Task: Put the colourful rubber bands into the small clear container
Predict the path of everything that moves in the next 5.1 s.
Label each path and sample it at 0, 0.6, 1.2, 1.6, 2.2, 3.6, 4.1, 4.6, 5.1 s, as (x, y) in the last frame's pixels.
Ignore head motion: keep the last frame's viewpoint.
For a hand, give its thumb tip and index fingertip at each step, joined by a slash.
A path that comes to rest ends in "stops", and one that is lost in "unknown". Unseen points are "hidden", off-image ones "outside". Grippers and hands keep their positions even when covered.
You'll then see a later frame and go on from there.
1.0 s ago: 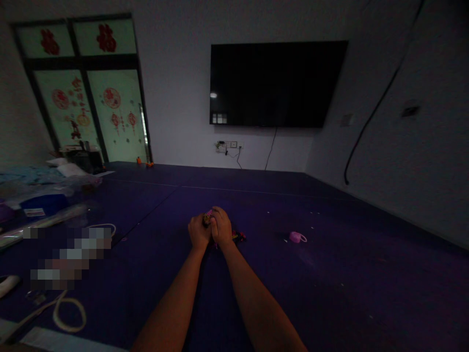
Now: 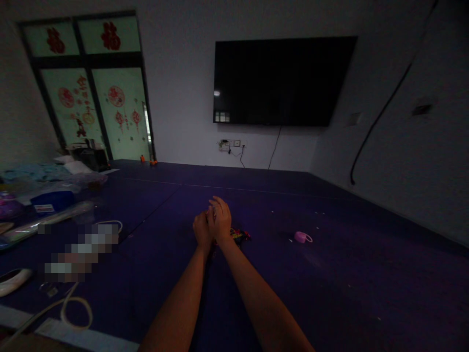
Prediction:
small clear container: (210, 212) (218, 215) (217, 213) (219, 215) (219, 216) (184, 213) (185, 210) (186, 211) (189, 211)
bunch of colourful rubber bands: (240, 235) (240, 235) (240, 235) (240, 235) (240, 235) (240, 235) (232, 235) stops
left hand: (209, 217)/(211, 217) (218, 220)/(214, 211) (217, 220)/(213, 212) (218, 222)/(215, 213) (218, 223)/(215, 213) (191, 213)/(185, 212) (194, 210)/(187, 212) (195, 211)/(189, 214) (196, 211)/(191, 214)
right hand: (211, 209)/(207, 203) (131, 246)/(132, 250) (127, 251)/(130, 250) (132, 253)/(135, 252) (124, 257)/(126, 258) (202, 237)/(194, 229) (209, 256)/(205, 246) (219, 246)/(214, 237) (216, 249)/(215, 237)

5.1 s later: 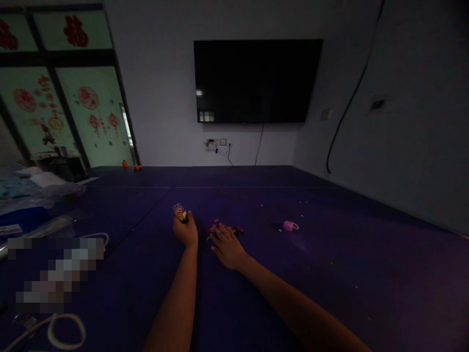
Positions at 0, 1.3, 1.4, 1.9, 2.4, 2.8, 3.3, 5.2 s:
small clear container: (181, 213) (184, 212) (184, 213) (185, 212) (188, 212) (190, 212) (195, 211) (218, 225)
bunch of colourful rubber bands: (224, 231) (231, 230) (233, 231) (220, 236) (215, 234) (216, 232) (214, 231) (233, 218)
left hand: (188, 213)/(183, 216) (191, 213)/(187, 217) (191, 213)/(187, 217) (192, 213)/(187, 217) (194, 213)/(190, 216) (196, 214)/(191, 216) (201, 215)/(195, 217) (213, 230)/(216, 218)
right hand: (211, 248)/(209, 236) (206, 228)/(211, 230) (213, 226)/(214, 222) (213, 226)/(219, 218) (206, 240)/(207, 230) (214, 231)/(209, 233) (208, 221)/(211, 229) (243, 206)/(236, 218)

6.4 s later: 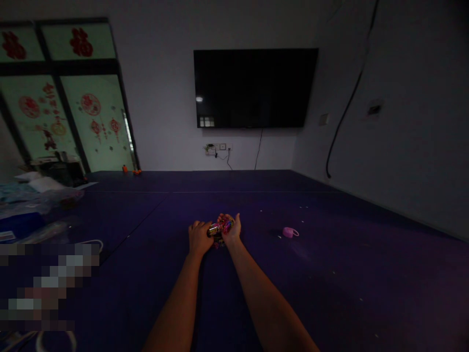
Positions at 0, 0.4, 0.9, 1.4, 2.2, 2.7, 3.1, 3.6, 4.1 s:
bunch of colourful rubber bands: (225, 224) (224, 224) (221, 224) (220, 225) (220, 223) (221, 222) (219, 222) (220, 243) (220, 243)

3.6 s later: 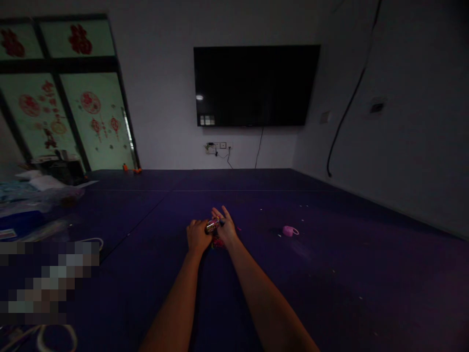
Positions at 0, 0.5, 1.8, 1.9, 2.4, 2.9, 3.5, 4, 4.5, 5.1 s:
small clear container: (213, 226) (215, 228) (214, 226) (213, 226) (213, 229) (213, 229) (208, 224) (209, 225) (210, 226) (195, 217)
left hand: (209, 231)/(210, 224) (211, 233)/(214, 224) (209, 232)/(211, 223) (209, 231)/(211, 222) (211, 233)/(213, 225) (212, 232)/(215, 223) (208, 229)/(207, 222) (206, 231)/(210, 221) (209, 230)/(211, 221) (198, 223)/(194, 217)
right hand: (218, 219)/(222, 206) (215, 220)/(213, 212) (220, 219)/(227, 205) (220, 221)/(227, 205) (214, 226)/(213, 211) (213, 227)/(210, 216) (218, 217)/(216, 210) (213, 226)/(211, 215) (211, 224)/(209, 215) (229, 215)/(225, 218)

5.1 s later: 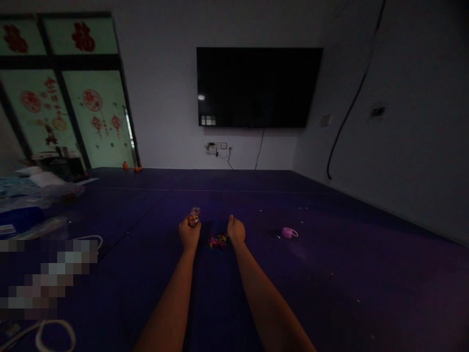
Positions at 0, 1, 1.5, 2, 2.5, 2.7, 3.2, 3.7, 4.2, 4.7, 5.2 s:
small clear container: (194, 217) (192, 216) (192, 217) (193, 217) (195, 216) (195, 217) (194, 217) (195, 217) (210, 224) (218, 230) (218, 230)
bunch of colourful rubber bands: (218, 242) (219, 241) hidden hidden hidden hidden hidden (213, 240) (229, 228) (231, 224) (229, 222)
left hand: (197, 223)/(194, 217) (198, 221)/(194, 219) (198, 221)/(194, 219) (198, 221)/(195, 219) (199, 222)/(195, 219) (199, 222)/(196, 219) (200, 222)/(196, 219) (200, 222)/(196, 218) (207, 231)/(208, 220) (213, 236)/(216, 224) (214, 236)/(216, 224)
right hand: (229, 216)/(224, 219) (217, 219)/(212, 228) (204, 248)/(201, 239) (209, 242)/(205, 239) (204, 242)/(213, 227) (202, 245)/(203, 233) (215, 240)/(203, 242) (211, 233)/(204, 233) (238, 209)/(233, 222) (246, 210)/(238, 221) (238, 207)/(232, 218)

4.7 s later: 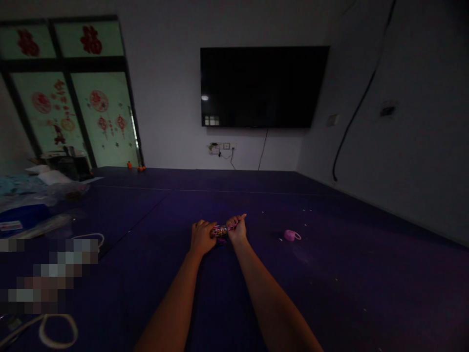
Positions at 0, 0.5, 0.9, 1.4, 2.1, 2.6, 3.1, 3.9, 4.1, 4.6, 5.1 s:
bunch of colourful rubber bands: (232, 225) (230, 223) (229, 223) (228, 224) (229, 223) (226, 223) (223, 223) (222, 223) (222, 225) (225, 223) (221, 221)
right hand: (248, 211)/(239, 222) (240, 208)/(233, 218) (238, 209)/(233, 219) (236, 208)/(231, 219) (236, 209)/(231, 216) (235, 209)/(224, 216) (228, 211)/(224, 212) (223, 213)/(223, 213) (226, 212)/(223, 212) (235, 210)/(225, 214) (222, 214)/(224, 208)

